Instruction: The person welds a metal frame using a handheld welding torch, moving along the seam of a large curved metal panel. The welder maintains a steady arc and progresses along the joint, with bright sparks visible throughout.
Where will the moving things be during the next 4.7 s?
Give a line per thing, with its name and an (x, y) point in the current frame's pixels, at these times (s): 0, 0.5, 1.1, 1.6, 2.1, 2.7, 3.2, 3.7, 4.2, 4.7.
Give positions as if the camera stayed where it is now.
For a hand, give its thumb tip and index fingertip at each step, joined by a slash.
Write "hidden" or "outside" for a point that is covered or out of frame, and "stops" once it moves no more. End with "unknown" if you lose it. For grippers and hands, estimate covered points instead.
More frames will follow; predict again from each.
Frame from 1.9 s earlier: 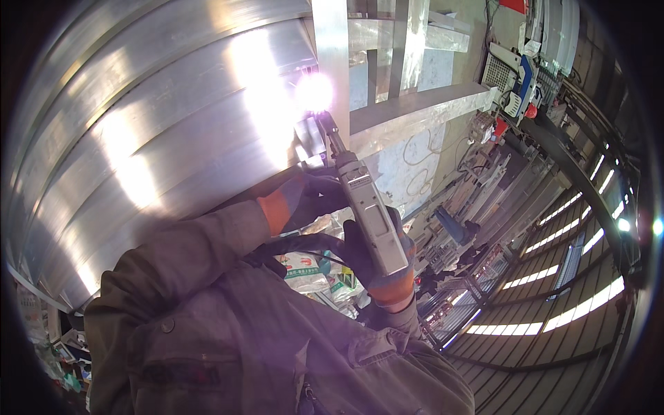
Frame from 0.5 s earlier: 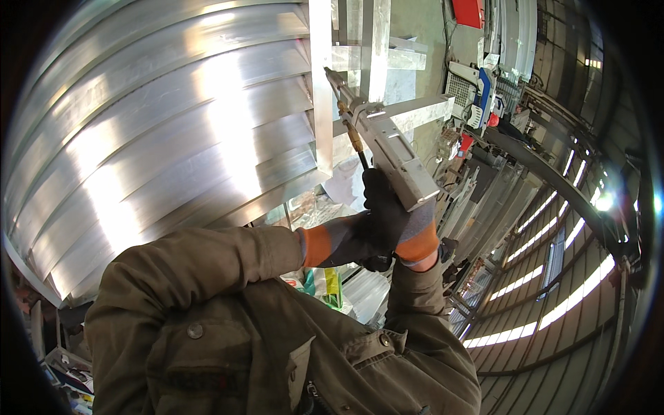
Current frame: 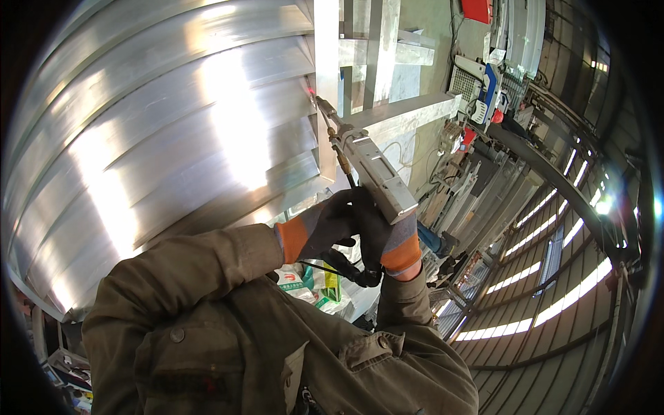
silver handheld laser welding torch: (373, 170) (370, 171) (369, 169) (369, 170) (368, 171) (399, 176) (397, 150) (372, 113) (366, 109) (350, 111)
black sleeved torch cable: (348, 269) (347, 266) (344, 265) (345, 267) (345, 267) (354, 270) (377, 268) (372, 257) (369, 248) (359, 250)
left hand: (361, 221)/(371, 202) (358, 219)/(368, 199) (361, 236)/(372, 214) (358, 230)/(369, 207) (355, 249)/(362, 220) (371, 243)/(385, 210) (393, 258)/(397, 217) (396, 217)/(399, 188) (391, 223)/(381, 184) (376, 227)/(374, 199)
right hand: (356, 202)/(351, 191) (353, 200)/(349, 192) (353, 206)/(345, 195) (353, 204)/(346, 194) (350, 216)/(342, 198) (368, 217)/(368, 198) (366, 189)/(367, 171) (342, 146)/(350, 132) (341, 134)/(351, 132) (326, 134)/(344, 134)

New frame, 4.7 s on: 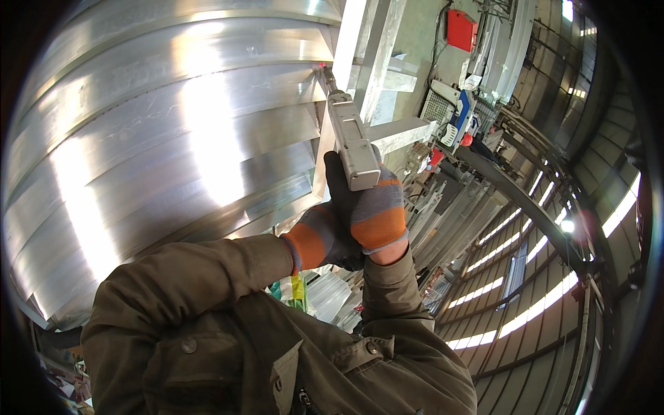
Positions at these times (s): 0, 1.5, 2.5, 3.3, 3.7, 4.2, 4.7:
silver handheld laser welding torch: (351, 139) (347, 135) (349, 144) (350, 154) (472, 214) (536, 283) (531, 270)
black sleeved torch cable: (351, 264) (341, 267) (341, 279) (340, 291) (311, 268) (318, 310) outside
left hand: (363, 243)/(361, 218) (346, 210)/(357, 213) (342, 211)/(358, 220) (358, 247)/(365, 240) (217, 265)/(218, 239) (136, 315)/(126, 296) unknown
right hand: (332, 160)/(344, 160) (320, 165)/(341, 154) (322, 167)/(345, 164) (323, 185)/(346, 175) (447, 225)/(433, 223) (522, 283)/(518, 264) (533, 264)/(530, 254)

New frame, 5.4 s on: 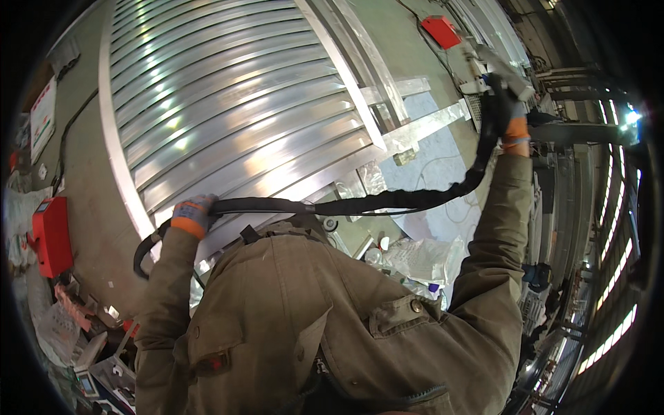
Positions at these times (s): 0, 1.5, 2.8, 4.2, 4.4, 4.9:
silver handheld laser welding torch: (504, 73) (361, 89) (361, 89) (367, 93) (369, 94) (371, 96)
black sleeved torch cable: (342, 206) (333, 164) (329, 159) (334, 166) stops
left hand: (215, 217)/(213, 202) (237, 223)/(246, 216) (236, 224)/(240, 210) (237, 229)/(244, 217) (236, 229)/(244, 215) (234, 233)/(243, 219)
right hand: (488, 80)/(486, 79) (353, 100)/(362, 95) (353, 100)/(363, 95) (358, 105)/(371, 102) stops

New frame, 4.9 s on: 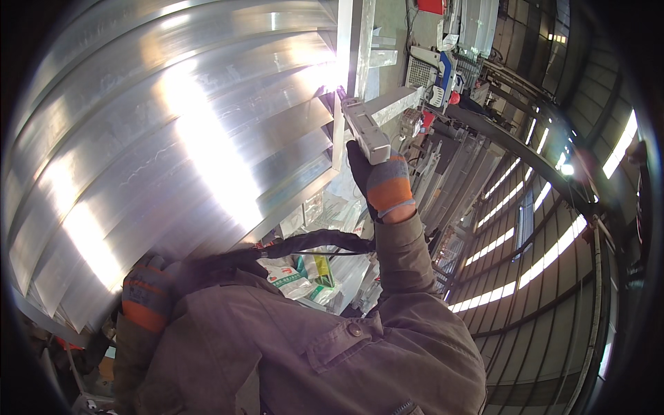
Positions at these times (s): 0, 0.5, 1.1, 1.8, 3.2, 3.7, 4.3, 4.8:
silver handheld laser welding torch: (366, 130) (367, 134) (376, 125) (377, 114) (380, 118) (381, 120) (382, 128) (382, 134)
black sleeved torch cable: (304, 242) (305, 244) (307, 235) (306, 229) (303, 232) (305, 234) (305, 235) (313, 224)
right hand: (349, 145)/(364, 140) (350, 149)/(366, 147) (358, 139)/(366, 128) (356, 132)/(361, 121) (360, 134)/(361, 125) (361, 137)/(363, 128) (363, 140)/(365, 134) (364, 147)/(364, 143)

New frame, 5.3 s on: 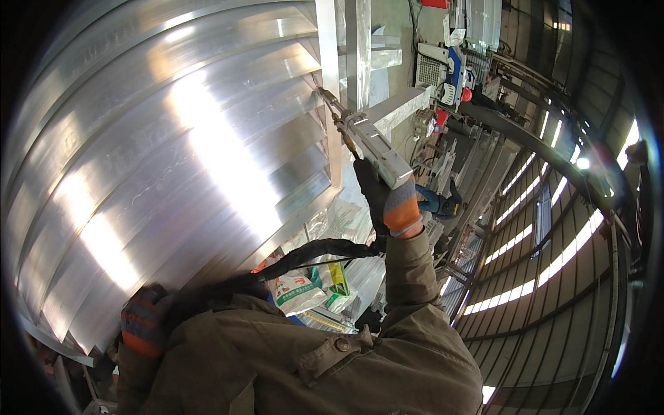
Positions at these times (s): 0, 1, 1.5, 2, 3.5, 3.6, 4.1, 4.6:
silver handheld laser welding torch: (378, 148) (371, 149) (371, 150) (373, 151) (373, 151) (372, 150) (373, 152) (385, 159)
left hand: (178, 312)/(175, 298) (177, 317)/(175, 298) (177, 326)/(176, 296) (175, 322)/(175, 298) (177, 329)/(176, 298) (177, 330)/(176, 299) (176, 333)/(174, 298) (175, 324)/(174, 298)
right hand: (357, 165)/(358, 160) (354, 168)/(357, 159) (352, 168)/(357, 159) (353, 168)/(359, 160) (352, 167)/(360, 160) (351, 166)/(359, 158) (352, 167)/(359, 160) (362, 178)/(368, 166)

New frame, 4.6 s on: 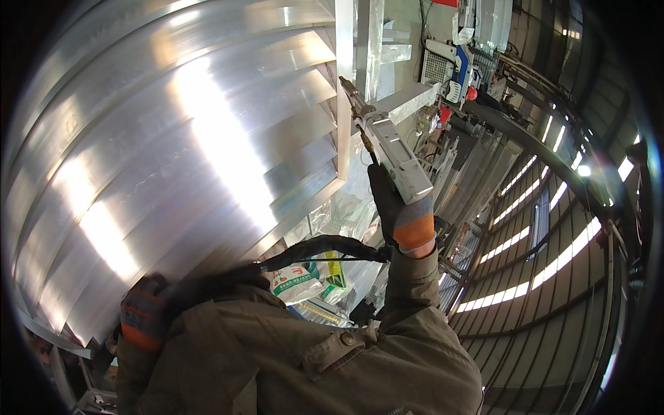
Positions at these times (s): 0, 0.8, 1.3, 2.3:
silver handheld laser welding torch: (395, 155) (394, 159) (448, 198) (474, 246)
black sleeved torch cable: (308, 247) (311, 241) (307, 269) (326, 241)
left hand: (174, 313)/(174, 288) (170, 304)/(173, 284) (126, 337)/(123, 331) (187, 299)/(176, 295)
right hand: (371, 172)/(377, 160) (370, 173)/(375, 161) (431, 202)/(426, 197) (467, 240)/(464, 233)

